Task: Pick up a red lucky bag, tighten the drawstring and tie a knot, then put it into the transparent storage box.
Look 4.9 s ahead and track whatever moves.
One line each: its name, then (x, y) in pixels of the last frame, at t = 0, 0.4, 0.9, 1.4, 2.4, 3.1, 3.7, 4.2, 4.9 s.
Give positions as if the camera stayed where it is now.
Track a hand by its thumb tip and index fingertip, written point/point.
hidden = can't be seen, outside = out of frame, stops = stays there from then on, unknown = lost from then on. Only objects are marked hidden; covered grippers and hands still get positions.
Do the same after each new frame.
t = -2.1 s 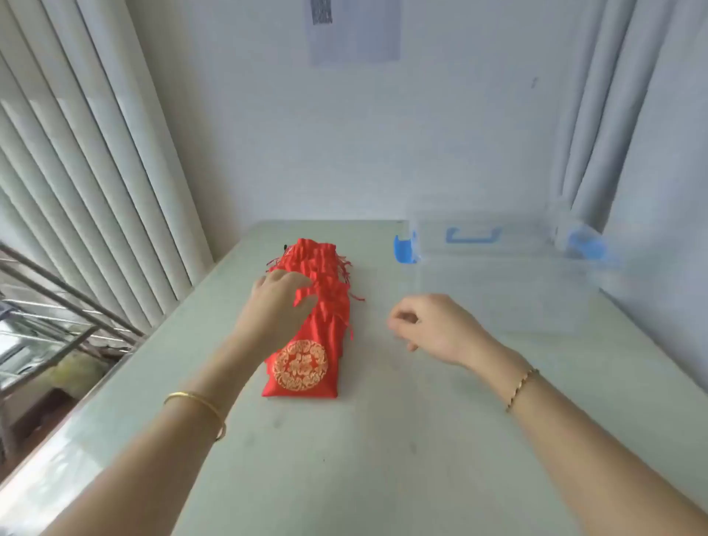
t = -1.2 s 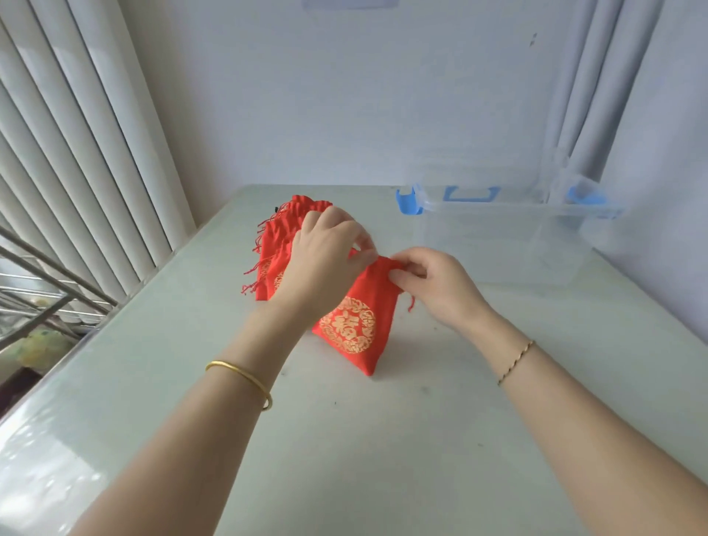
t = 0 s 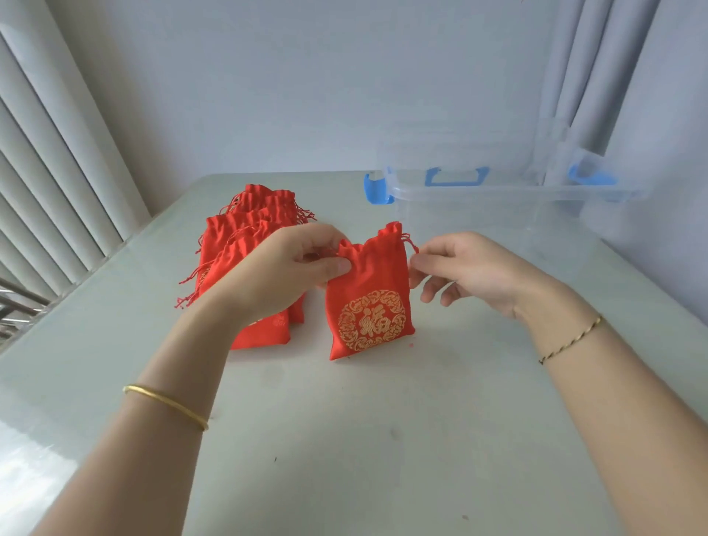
red lucky bag with gold emblem: (370, 295) (368, 293) (368, 290) (367, 241) (363, 329) (373, 326) (364, 318) (364, 313) (368, 296)
left hand: (348, 264)/(348, 271) (319, 252)/(330, 249) (294, 231)/(293, 248) (255, 192)/(252, 211) (382, 205)/(389, 214) (378, 219)/(408, 193) (361, 210)/(383, 191) (332, 229)/(340, 247) (283, 188)/(272, 256)
right hand: (410, 260)/(406, 276) (439, 231)/(442, 253) (450, 223)/(448, 243) (490, 201)/(494, 203) (390, 198)/(382, 237) (386, 215)/(367, 228) (400, 196)/(403, 231) (424, 180)/(438, 216) (431, 195)/(438, 222)

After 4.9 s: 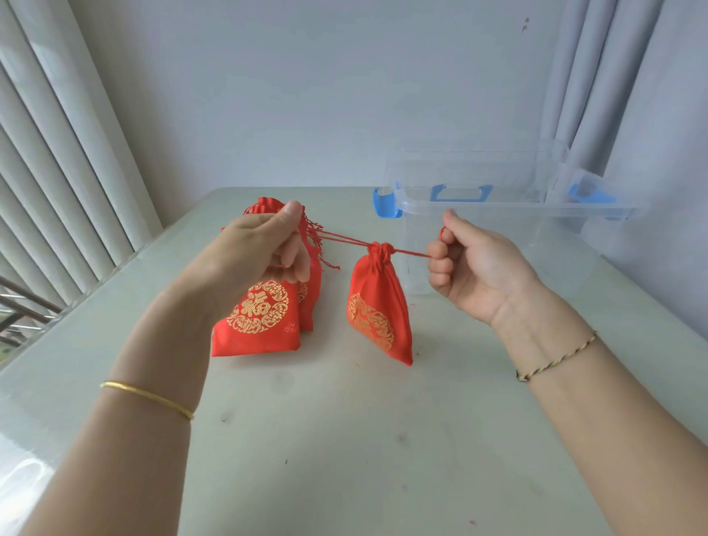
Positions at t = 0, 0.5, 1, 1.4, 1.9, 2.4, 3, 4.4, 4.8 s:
red lucky bag with gold emblem: (379, 303) (369, 321) (363, 324) (357, 324) (363, 314) (388, 311) (375, 310) (426, 207) (417, 215)
left hand: (301, 200)/(290, 262) (394, 250)/(387, 251) (388, 241)/(390, 256) (370, 234)/(371, 244) (353, 221)/(351, 205) (392, 241)/(395, 231) (350, 234)/(355, 240) (366, 174)/(374, 170) (349, 182)/(357, 176)
right hand: (439, 209)/(446, 235) (432, 170)/(432, 212) (403, 237)/(392, 226) (362, 257)/(379, 244) (379, 246)/(377, 258) (390, 241)/(398, 250) (416, 251)/(421, 251) (415, 193)/(419, 194) (419, 199)/(418, 198)

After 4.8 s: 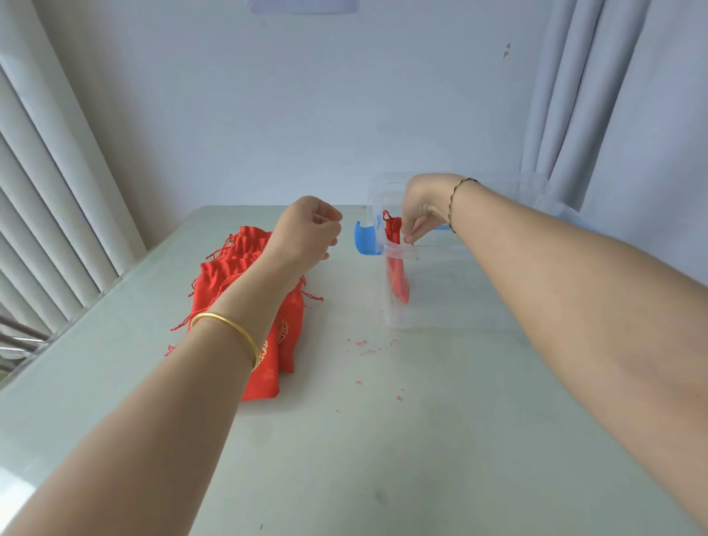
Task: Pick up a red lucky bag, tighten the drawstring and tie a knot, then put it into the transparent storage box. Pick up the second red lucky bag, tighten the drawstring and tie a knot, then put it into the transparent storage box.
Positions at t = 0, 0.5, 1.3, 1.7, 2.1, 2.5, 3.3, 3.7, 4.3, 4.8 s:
red lucky bag with gold emblem: (261, 354) (245, 337) (347, 346) (364, 348) (353, 348) (392, 344) (373, 314) (375, 357) (373, 356) (395, 352)
left hand: (328, 222)/(337, 215) (239, 280)/(237, 267) (330, 300)/(328, 271) (350, 298)/(348, 300) (343, 302)/(340, 301) (331, 307)/(337, 310) (278, 235)/(278, 265) (395, 286)/(409, 284) (382, 279)/(399, 284) (389, 304)/(411, 286)
right hand: (401, 232)/(401, 229) (320, 255)/(300, 246) (354, 317)/(348, 301) (414, 322)/(409, 319) (424, 314)/(427, 326) (452, 285)/(455, 301) (489, 266)/(485, 285) (426, 244)/(420, 274) (408, 271)/(410, 304) (416, 265)/(396, 280)

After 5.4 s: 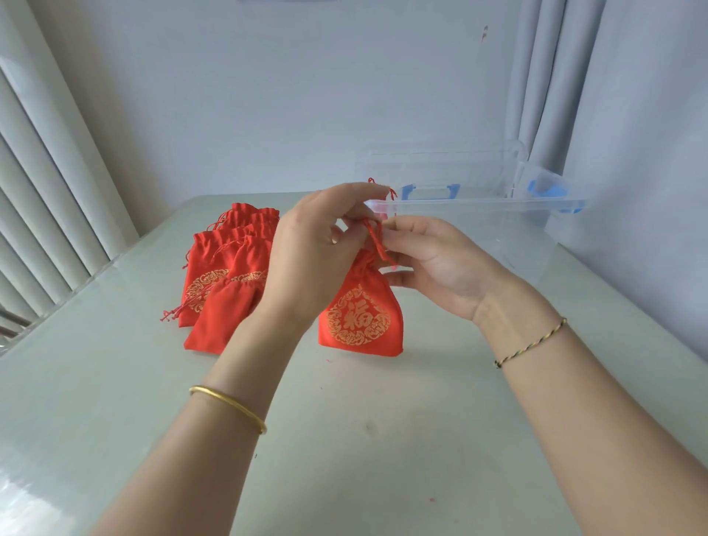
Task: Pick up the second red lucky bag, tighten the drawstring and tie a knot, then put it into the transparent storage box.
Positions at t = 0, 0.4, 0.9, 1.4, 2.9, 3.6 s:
red lucky bag with gold emblem: (362, 309) (395, 291) (384, 289) (372, 311) (383, 299) (372, 306)
left hand: (360, 224)/(389, 185) (338, 216)/(352, 213) (303, 214)/(317, 251) (383, 256)/(388, 264) (336, 229)/(330, 217) (370, 241)/(369, 237)
right hand: (366, 232)/(362, 243) (420, 197)/(425, 230) (419, 212)/(425, 227) (396, 200)/(397, 223) (369, 246)/(367, 253) (373, 242)/(373, 246)

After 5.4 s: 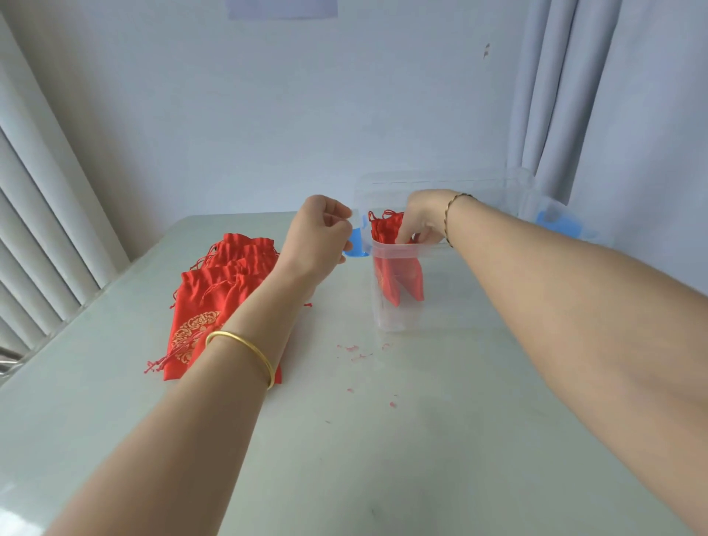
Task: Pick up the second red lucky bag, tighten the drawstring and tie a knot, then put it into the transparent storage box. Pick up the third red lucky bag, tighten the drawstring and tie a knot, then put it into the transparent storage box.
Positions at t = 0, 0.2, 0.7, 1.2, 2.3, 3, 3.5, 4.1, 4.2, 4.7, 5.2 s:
small plain red drawstring bag: hidden hidden (243, 359) (216, 375) (363, 355) (363, 354) (349, 356) (358, 397) (359, 395) (364, 388) (379, 391)
left hand: (337, 223)/(346, 211) (333, 221)/(340, 210) (239, 264)/(243, 246) (241, 326)/(239, 320) (340, 335)/(345, 326) (290, 305)/(287, 321) (289, 264)/(292, 289) (371, 314)/(382, 325) (367, 311)/(380, 322) (372, 333)/(381, 321) (367, 316)/(391, 289)
right hand: (400, 235)/(409, 232) (406, 237)/(406, 235) (369, 167)/(353, 152) (299, 333)/(289, 324) (392, 334)/(396, 342) (431, 304)/(437, 325) (441, 295)/(446, 315) (388, 291)/(371, 314) (377, 311)/(370, 338) (393, 308)/(386, 333) (370, 324)/(362, 336)

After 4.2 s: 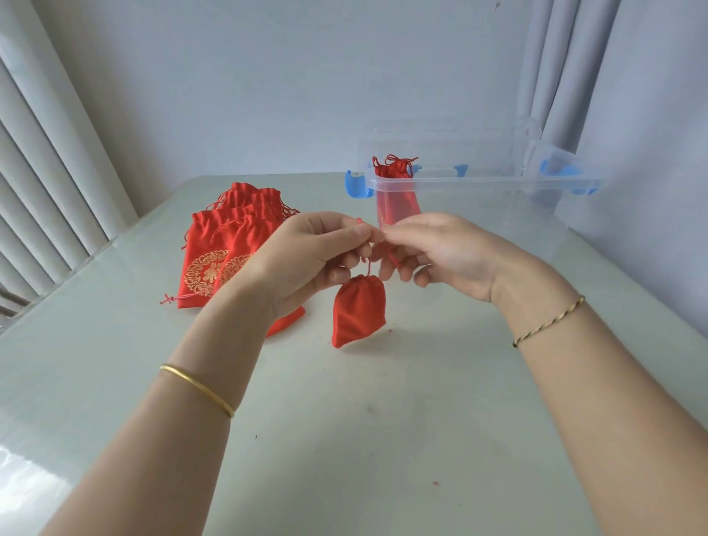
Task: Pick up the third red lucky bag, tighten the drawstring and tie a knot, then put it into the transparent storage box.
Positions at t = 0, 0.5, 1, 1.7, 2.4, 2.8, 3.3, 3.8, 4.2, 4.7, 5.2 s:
small plain red drawstring bag: (360, 311) (365, 303) (378, 308) (364, 277) (357, 304) (369, 302) (365, 297) (363, 296) (360, 292) (360, 292) (368, 294)
left hand: (368, 232)/(380, 241) (372, 253)/(381, 239) (368, 238)/(391, 210) (306, 232)/(318, 247) (377, 250)/(373, 260) (362, 237)/(361, 245) (353, 233)/(355, 244) (347, 229)/(349, 240) (351, 251)/(339, 216) (365, 244)/(359, 245) (336, 252)/(336, 255)
right hand: (378, 234)/(371, 260) (393, 232)/(386, 255) (371, 248)/(363, 257) (416, 246)/(422, 257) (372, 203)/(372, 230) (387, 240)/(381, 234) (349, 259)/(357, 248) (355, 245)/(351, 238) (361, 241)/(357, 250) (363, 243)/(367, 244) (389, 252)/(387, 256)

